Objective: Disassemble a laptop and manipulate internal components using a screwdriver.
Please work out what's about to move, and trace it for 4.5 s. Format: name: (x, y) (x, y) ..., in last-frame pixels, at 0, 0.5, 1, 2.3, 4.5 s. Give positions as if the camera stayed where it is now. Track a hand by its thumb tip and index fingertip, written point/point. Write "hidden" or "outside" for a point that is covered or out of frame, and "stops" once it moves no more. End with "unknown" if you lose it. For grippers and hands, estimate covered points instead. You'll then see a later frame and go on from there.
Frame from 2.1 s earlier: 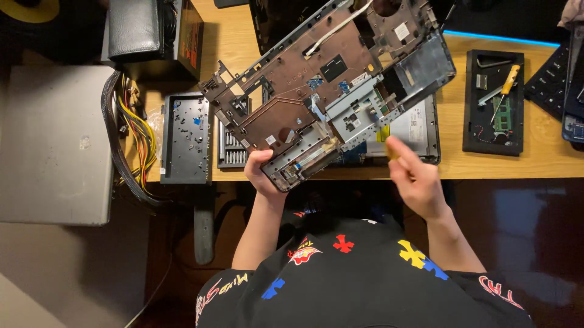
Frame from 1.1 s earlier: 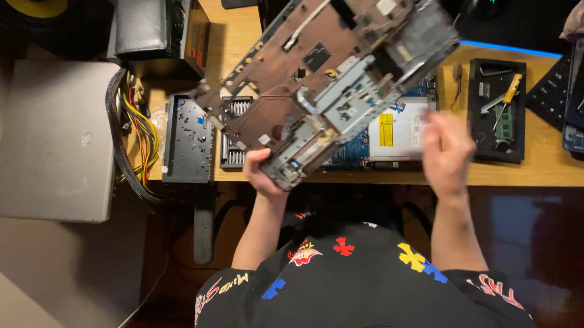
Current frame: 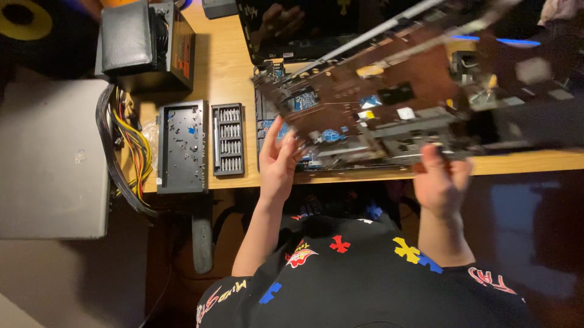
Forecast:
black laptop palmrest frame with copper underside: (411, 100) (449, 133) (345, 124) hidden outside
left hand: (289, 140)/(282, 117) (277, 166)/(306, 133) (273, 153)/(282, 114) (458, 246)/(493, 259) (484, 254)/(480, 270)
right hand: (429, 150)/(427, 152) (440, 175)/(454, 155) (406, 184)/(421, 139) unknown

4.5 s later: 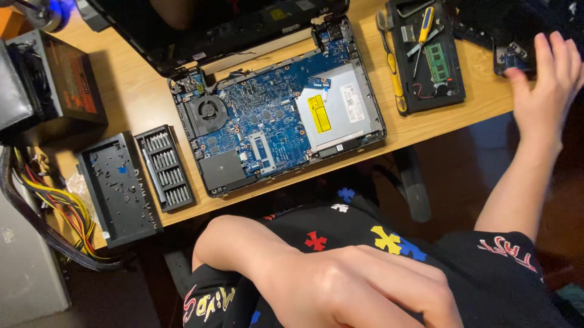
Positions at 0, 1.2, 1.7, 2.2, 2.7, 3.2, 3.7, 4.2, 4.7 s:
yellow-handled screwdriver: (423, 36) (423, 36) (423, 36) (423, 36) (423, 36) (404, 43) (203, 232) (187, 226) (216, 182)
thin red precision screwdriver: hidden hidden hidden hidden (438, 59) (444, 46) (305, 162) (327, 104) (307, 126)
left hand: outside (354, 201)/(370, 180) (352, 200)/(364, 180) (352, 189)/(362, 165) (290, 186)/(286, 165) (283, 180)/(279, 162) (262, 184)/(262, 171) (237, 195)/(227, 164) (234, 175)/(242, 151)

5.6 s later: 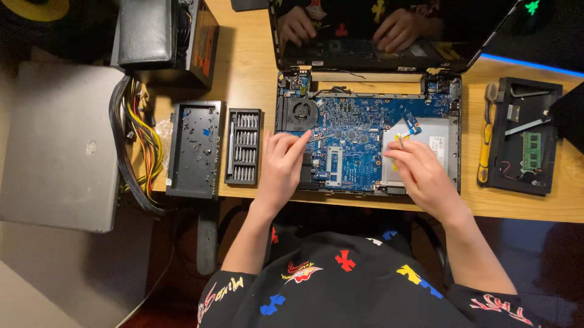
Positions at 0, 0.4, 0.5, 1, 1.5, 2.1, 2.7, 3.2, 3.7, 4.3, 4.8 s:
yellow-handled screwdriver: (299, 144) (297, 157) (304, 172) (381, 325) outside outside outside outside (309, 138) (330, 159) (315, 149)
thin red precision screwdriver: (401, 144) (390, 138) (390, 136) hidden hidden hidden hidden hidden (415, 150) (452, 121) (419, 144)
small blue circuit board with ribbon cable: (412, 123) (412, 123) (412, 123) (412, 123) (412, 123) (412, 123) (412, 123) (412, 123) (412, 123) (414, 128) (391, 139)
left hand: (303, 151)/(309, 133) (314, 153)/(320, 138) (342, 204)/(350, 196) outside outside outside outside outside (324, 139)/(325, 124) (334, 162)/(346, 145) (382, 153)/(382, 134)
right hand: (396, 163)/(388, 154) (389, 163)/(382, 150) (390, 161)/(383, 148) (390, 159)/(383, 146) (388, 161)/(382, 148) (387, 161)/(383, 148) (388, 163)/(384, 149) (387, 163)/(383, 150) (426, 148)/(408, 139) (418, 136)/(425, 126) (406, 142)/(399, 146)

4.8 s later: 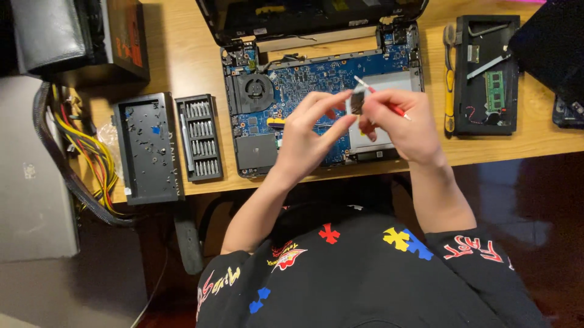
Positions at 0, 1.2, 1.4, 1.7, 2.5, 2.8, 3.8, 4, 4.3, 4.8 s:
yellow-handled screwdriver: (281, 123) (281, 123) (281, 123) (281, 123) (290, 120) (290, 133) (289, 128) (289, 129) (289, 129) (293, 127)
thin red precision screwdriver: (387, 102) hidden hidden hidden (549, 76) (498, 86) (357, 112) stops
small blue circuit board with ribbon cable: (357, 102) (370, 119) (372, 121) (371, 123) (491, 82) (480, 95) stops
left hand: (349, 120)/(346, 98) (364, 133)/(370, 120) (367, 134)/(371, 121) (365, 136)/(368, 124) (310, 127)/(313, 108) (296, 128)/(297, 120) (277, 129)/(294, 113) (276, 132)/(294, 114) stops
right hand: (373, 103)/(367, 108) (482, 312)/(481, 325) (512, 327)/(509, 322) (509, 294)/(501, 284) (493, 89)/(505, 83) (450, 97)/(442, 81) (339, 119)/(341, 115) (339, 122)/(341, 117) stops

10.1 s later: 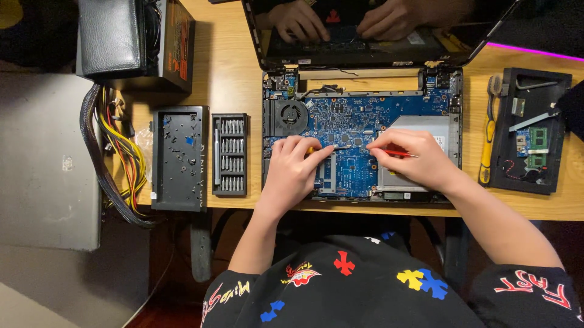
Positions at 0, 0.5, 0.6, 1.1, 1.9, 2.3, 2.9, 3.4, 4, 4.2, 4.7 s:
yellow-handled screwdriver: (321, 149) (321, 149) (322, 149) (322, 149) (321, 148) (322, 149) (321, 149) (322, 149) (303, 149) stops
thin red precision screwdriver: (394, 152) (395, 152) (396, 153) (398, 152) (401, 150) (402, 151) (402, 152) (400, 153) (394, 187) (392, 187) (384, 189)
left hand: (313, 163)/(329, 148) (313, 163)/(329, 148) (313, 163)/(330, 148) (313, 163)/(330, 148) (313, 163)/(330, 148) (313, 163)/(330, 148) (313, 164)/(330, 149) (314, 164)/(330, 150) (349, 192)/(346, 184) (347, 192)/(346, 184) (342, 194)/(338, 190)
right hand: (376, 155)/(373, 149) (376, 156)/(373, 149) (377, 154)/(374, 148) (379, 153)/(377, 147) (381, 150)/(381, 145) (382, 151)/(380, 146) (382, 152)/(379, 146) (381, 155)/(378, 150) (376, 193)/(368, 188) stops

